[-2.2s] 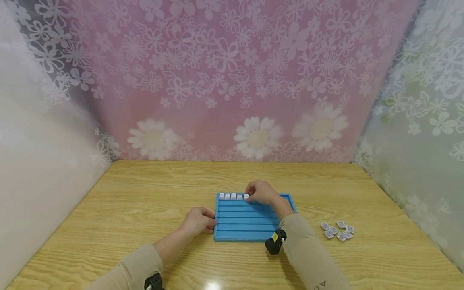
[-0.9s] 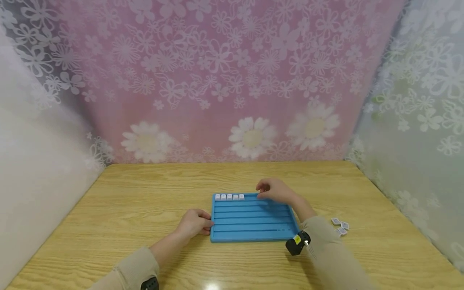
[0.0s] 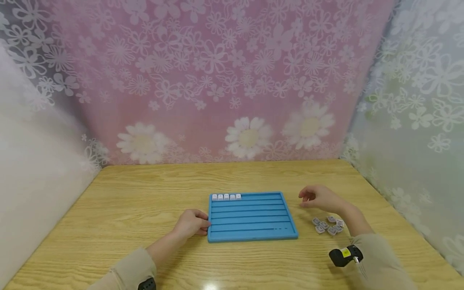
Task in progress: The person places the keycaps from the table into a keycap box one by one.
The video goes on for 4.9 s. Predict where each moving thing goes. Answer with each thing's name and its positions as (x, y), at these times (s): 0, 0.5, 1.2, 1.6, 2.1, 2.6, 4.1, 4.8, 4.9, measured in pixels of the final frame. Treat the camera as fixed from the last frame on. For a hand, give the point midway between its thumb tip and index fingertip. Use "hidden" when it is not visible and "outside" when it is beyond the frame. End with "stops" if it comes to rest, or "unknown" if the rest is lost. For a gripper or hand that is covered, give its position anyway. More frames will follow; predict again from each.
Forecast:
white keycap: (316, 222) (316, 222) (315, 220) (314, 218) (311, 209) (307, 201) (281, 197) (264, 193) (263, 193)
right hand: (303, 201) (313, 215) (315, 221) (315, 220) (312, 210) (308, 200) (282, 196) (265, 193) (264, 193)

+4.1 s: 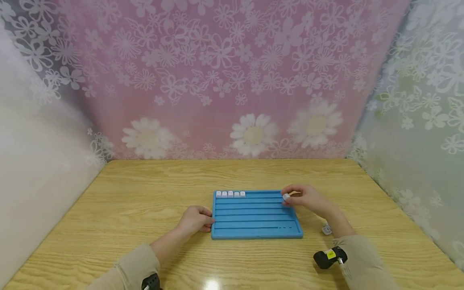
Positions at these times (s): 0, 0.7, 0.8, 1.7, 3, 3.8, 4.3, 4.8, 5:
white keycap: (286, 197) (269, 192) (268, 192) (256, 186) (253, 192) (252, 193) (251, 194) stops
right hand: (287, 196) (271, 192) (270, 192) (259, 186) (257, 193) (256, 194) stops

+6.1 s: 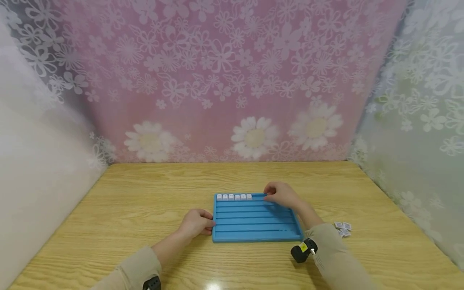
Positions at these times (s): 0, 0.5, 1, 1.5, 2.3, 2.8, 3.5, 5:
white keycap: (348, 226) (348, 226) (348, 226) (348, 226) (348, 225) (348, 221) (350, 213) (319, 205)
right hand: (269, 195) (300, 196) (332, 201) (349, 213) (347, 225) (347, 221) (349, 212) (321, 204)

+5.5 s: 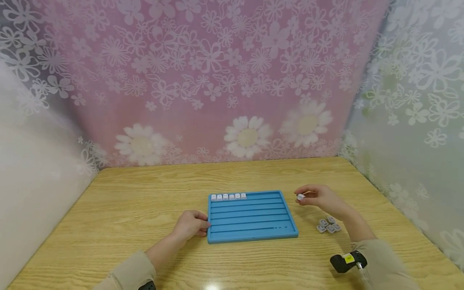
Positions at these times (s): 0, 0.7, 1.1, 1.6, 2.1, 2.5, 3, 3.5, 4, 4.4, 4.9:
white keycap: (300, 197) (280, 199) (272, 198) (264, 196) (259, 195) (256, 194) (254, 191) (252, 188) (251, 194) stops
right hand: (301, 196) (282, 198) (275, 195) (267, 194) (262, 196) (260, 194) (257, 191) (256, 189) (255, 193) stops

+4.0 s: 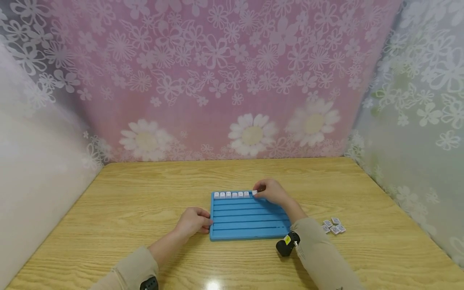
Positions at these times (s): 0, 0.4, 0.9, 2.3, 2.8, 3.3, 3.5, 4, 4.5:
right hand: (259, 192) (258, 194) (259, 194) (261, 194) (279, 193) (310, 196) (321, 199) (338, 208) (340, 217)

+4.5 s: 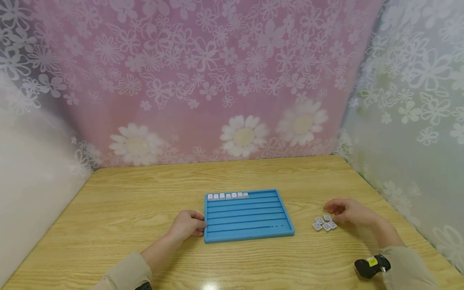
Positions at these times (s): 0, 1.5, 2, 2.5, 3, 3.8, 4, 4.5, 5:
white keycap: (327, 217) (323, 206) (317, 202) (310, 199) (304, 198) (293, 196) (289, 196) (278, 197) (270, 193)
right hand: (331, 213) (323, 207) (318, 203) (311, 199) (305, 198) (294, 195) (291, 196) (282, 196) (272, 193)

